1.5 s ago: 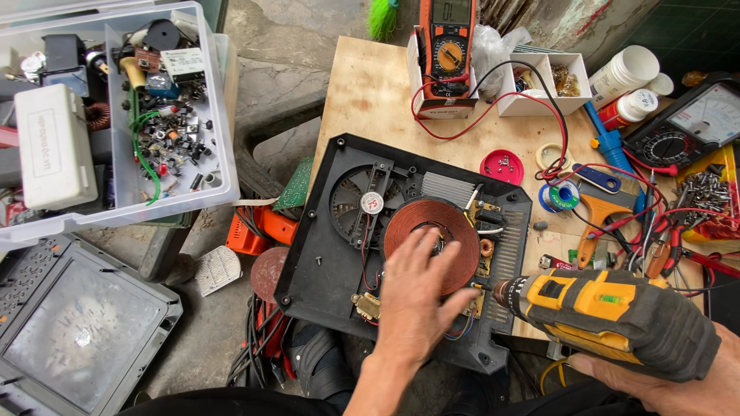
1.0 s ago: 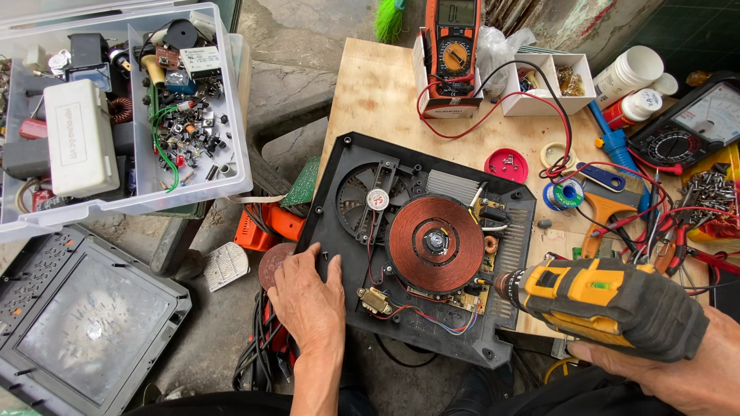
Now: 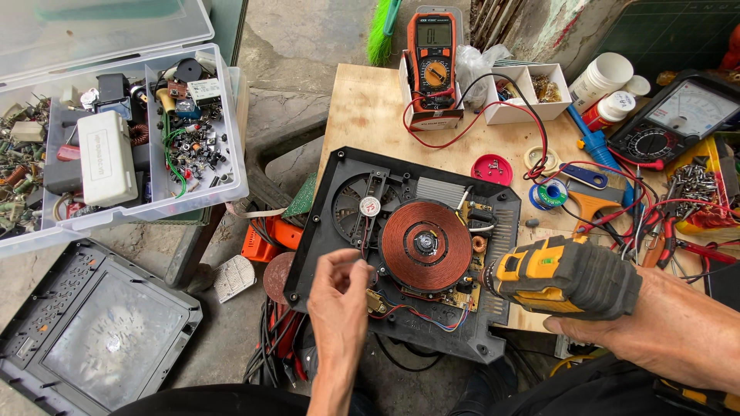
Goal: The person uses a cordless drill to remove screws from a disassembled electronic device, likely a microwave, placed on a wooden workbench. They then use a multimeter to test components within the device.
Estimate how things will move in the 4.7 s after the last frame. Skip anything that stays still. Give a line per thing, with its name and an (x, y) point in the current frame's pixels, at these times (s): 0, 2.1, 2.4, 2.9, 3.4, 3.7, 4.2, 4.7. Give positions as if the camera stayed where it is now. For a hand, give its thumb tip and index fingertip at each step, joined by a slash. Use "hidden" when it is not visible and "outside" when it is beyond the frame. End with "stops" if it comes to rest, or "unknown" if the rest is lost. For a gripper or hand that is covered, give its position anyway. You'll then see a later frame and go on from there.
yellow and black cordless drill: (561, 277) (552, 315) (578, 299) (560, 216) (533, 195) (497, 164) (474, 149) (479, 150)
small metal screw: (362, 257) (427, 234) (425, 224) (412, 198) (410, 200) (407, 198) (379, 188) (380, 191)
left hand: (358, 270)/(354, 262) (420, 224)/(444, 238) (424, 216)/(438, 230) (423, 216)/(422, 205) (420, 218)/(420, 211) (413, 216)/(422, 210) (432, 238)/(434, 228) (431, 236)/(434, 228)
right hand: (552, 329)/(534, 287) (656, 295)/(642, 267) (617, 287)/(606, 261) (519, 263)/(520, 257) (500, 241)/(494, 205) (477, 210)/(458, 179) (457, 204)/(436, 137) (461, 203)/(446, 120)

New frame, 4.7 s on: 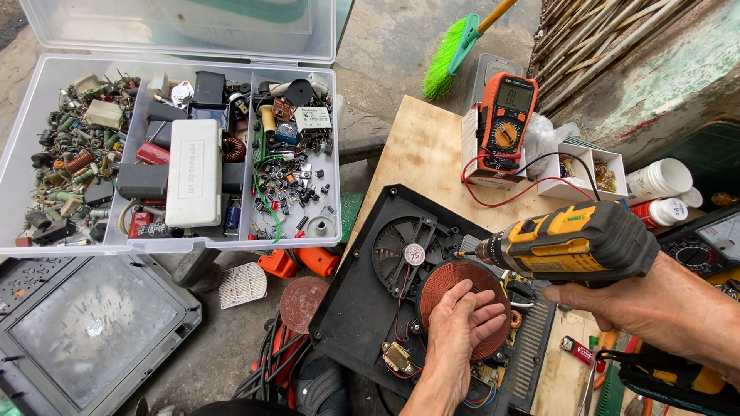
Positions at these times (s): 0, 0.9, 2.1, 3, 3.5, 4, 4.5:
yellow and black cordless drill: (571, 244) (563, 243) (555, 237) (545, 230) (541, 223) (543, 222) (611, 234)
left hand: (474, 299)/(471, 287) (443, 267)/(438, 245) (448, 266)/(453, 252) stops
right hand: (540, 293)/(536, 199) (548, 293)/(539, 201) (544, 291)/(534, 277) (543, 283)/(521, 250) (540, 276)/(517, 232) (541, 277)/(518, 231) (588, 307)/(571, 278)

